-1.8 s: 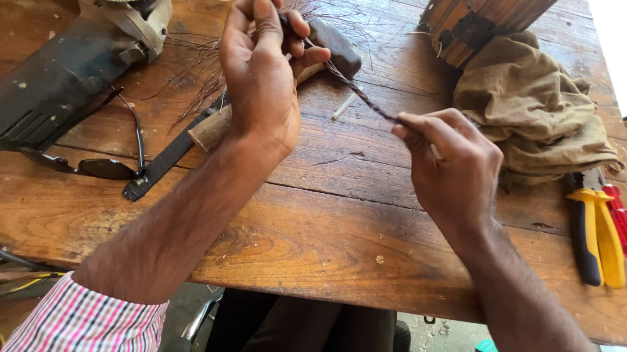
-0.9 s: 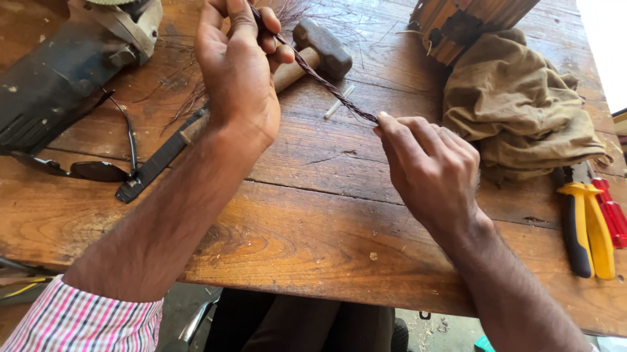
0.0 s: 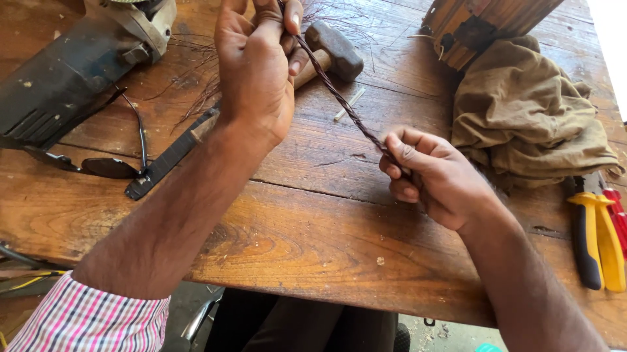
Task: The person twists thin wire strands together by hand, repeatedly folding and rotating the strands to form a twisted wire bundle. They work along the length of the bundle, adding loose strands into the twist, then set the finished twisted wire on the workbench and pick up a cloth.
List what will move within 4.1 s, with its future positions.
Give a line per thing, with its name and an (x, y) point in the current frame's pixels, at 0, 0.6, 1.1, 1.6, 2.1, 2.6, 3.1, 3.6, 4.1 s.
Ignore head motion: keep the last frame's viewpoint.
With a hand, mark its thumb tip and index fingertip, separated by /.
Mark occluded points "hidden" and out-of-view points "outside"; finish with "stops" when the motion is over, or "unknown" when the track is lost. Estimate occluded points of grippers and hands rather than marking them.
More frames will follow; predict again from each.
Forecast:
twisted copper wire bundle: (343, 103) (328, 96) (328, 93) (336, 92) (365, 91) (367, 95) (363, 93) (352, 96) (415, 62)
left hand: outside outside (260, 18)/(253, 3) outside (368, 67)/(375, 73) (356, 65)/(366, 72) (361, 67)/(372, 76) (337, 43)/(349, 51) outside/(263, 3)
right hand: (390, 137)/(387, 147) (369, 150)/(371, 123) (382, 139)/(388, 129) (383, 152)/(374, 154) (404, 132)/(404, 137) (384, 133)/(405, 108) (399, 131)/(386, 134) (378, 137)/(374, 132) (430, 111)/(420, 114)

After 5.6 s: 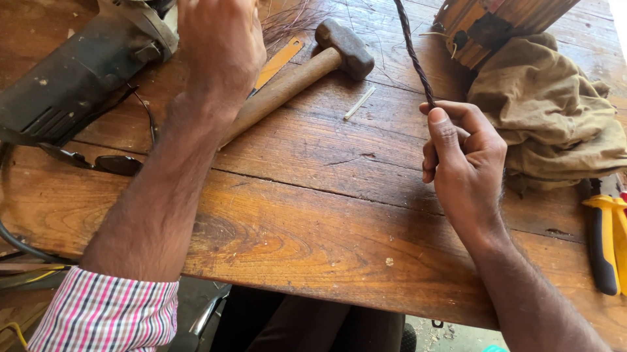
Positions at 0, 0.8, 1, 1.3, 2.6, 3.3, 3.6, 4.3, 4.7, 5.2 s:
twisted copper wire bundle: (415, 63) (413, 63) (411, 64) (411, 65) (429, 62) (457, 97) (476, 89) (546, 86) (539, 83) (512, 88)
single thin wire strand: hidden hidden hidden hidden (264, 4) (401, 117) (418, 123) (449, 148) (449, 167) (462, 212)
left hand: (252, 11)/(256, 14) (265, 35)/(256, 34) (269, 36)/(263, 29) (284, 42)/(289, 26) outside (401, 116)/(419, 118) (411, 137)/(429, 141) (429, 182)/(441, 176) (433, 196)/(442, 194) (439, 183)/(435, 167)
right hand: (433, 115)/(424, 115) (432, 115)/(422, 115) (430, 116)/(420, 115) (430, 115)/(420, 114) (443, 109)/(431, 111) (444, 113)/(431, 107) (444, 110)/(440, 111) (507, 95)/(490, 95) (502, 94)/(482, 94) (474, 104)/(460, 101)

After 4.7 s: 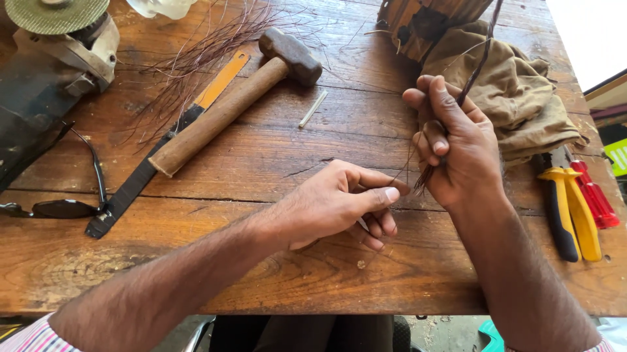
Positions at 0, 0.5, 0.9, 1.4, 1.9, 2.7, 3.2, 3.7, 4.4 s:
twisted copper wire bundle: (477, 70) (453, 78) (383, 81) (389, 81) (382, 85) (322, 110) (304, 130) (327, 145) (344, 132)
single thin wire strand: (408, 161) (426, 204) (354, 137) (358, 133) (355, 132) (297, 142) (292, 192) (338, 184) (326, 111)
left hand: (395, 193)/(406, 189) (396, 180)/(395, 163) (318, 80)/(330, 65) (341, 104)/(353, 95) (341, 102)/(354, 100) (247, 36)/(263, 35) (252, 41)/(266, 37) (288, 64)/(300, 62) (290, 47)/(306, 49)
right hand: (446, 84)/(428, 87) (420, 98)/(408, 95) (363, 138)/(356, 138) (367, 133)/(357, 134) (365, 134)/(356, 140) (349, 145)/(327, 152) (338, 156)/(339, 136) (337, 167)/(342, 144) (372, 141)/(352, 139)

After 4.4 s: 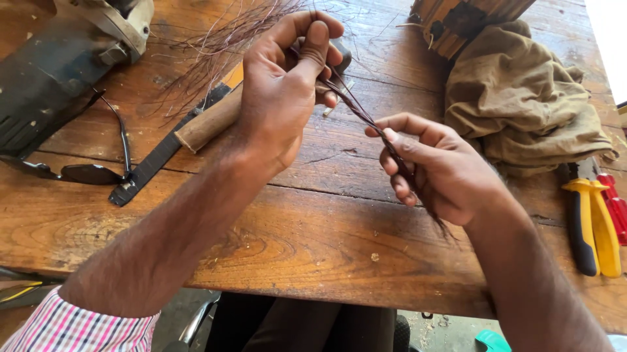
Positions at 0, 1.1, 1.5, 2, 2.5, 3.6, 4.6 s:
twisted copper wire bundle: (370, 123) (365, 70) (362, 44) (351, 78) (352, 33) (345, 41) (350, 42)
single thin wire strand: (355, 100) (356, 65) (382, 81) hidden hidden hidden hidden
left hand: (326, 32)/(341, 34) outside outside outside outside outside outside
right hand: (397, 135)/(376, 131) (435, 116)/(420, 104) (411, 128)/(389, 116) (426, 134)/(401, 132) (437, 100)/(423, 103) (455, 81)/(467, 70) (419, 103)/(446, 71)

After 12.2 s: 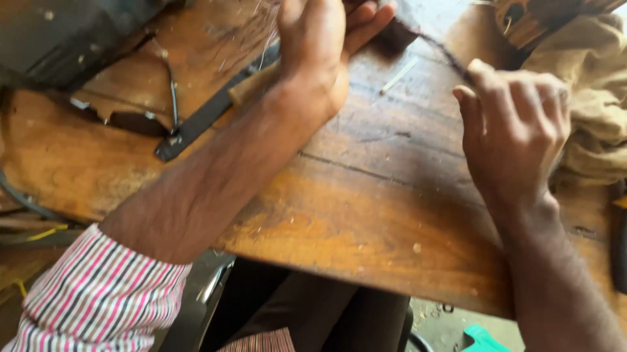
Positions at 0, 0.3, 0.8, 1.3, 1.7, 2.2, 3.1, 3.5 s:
twisted copper wire bundle: (426, 39) (432, 48) (519, 36) (504, 27) (492, 23) (485, 24) (473, 28) (471, 29)
bunch of loose copper wire strands: (257, 24) (257, 24) (257, 24) outside outside outside outside outside
right hand: (457, 87)/(485, 72) (474, 106)/(471, 103) (518, 87)/(494, 93) (508, 88)/(488, 94) (500, 91)/(482, 95) (496, 93)/(478, 96) (489, 97)/(475, 98) (487, 96)/(475, 97)

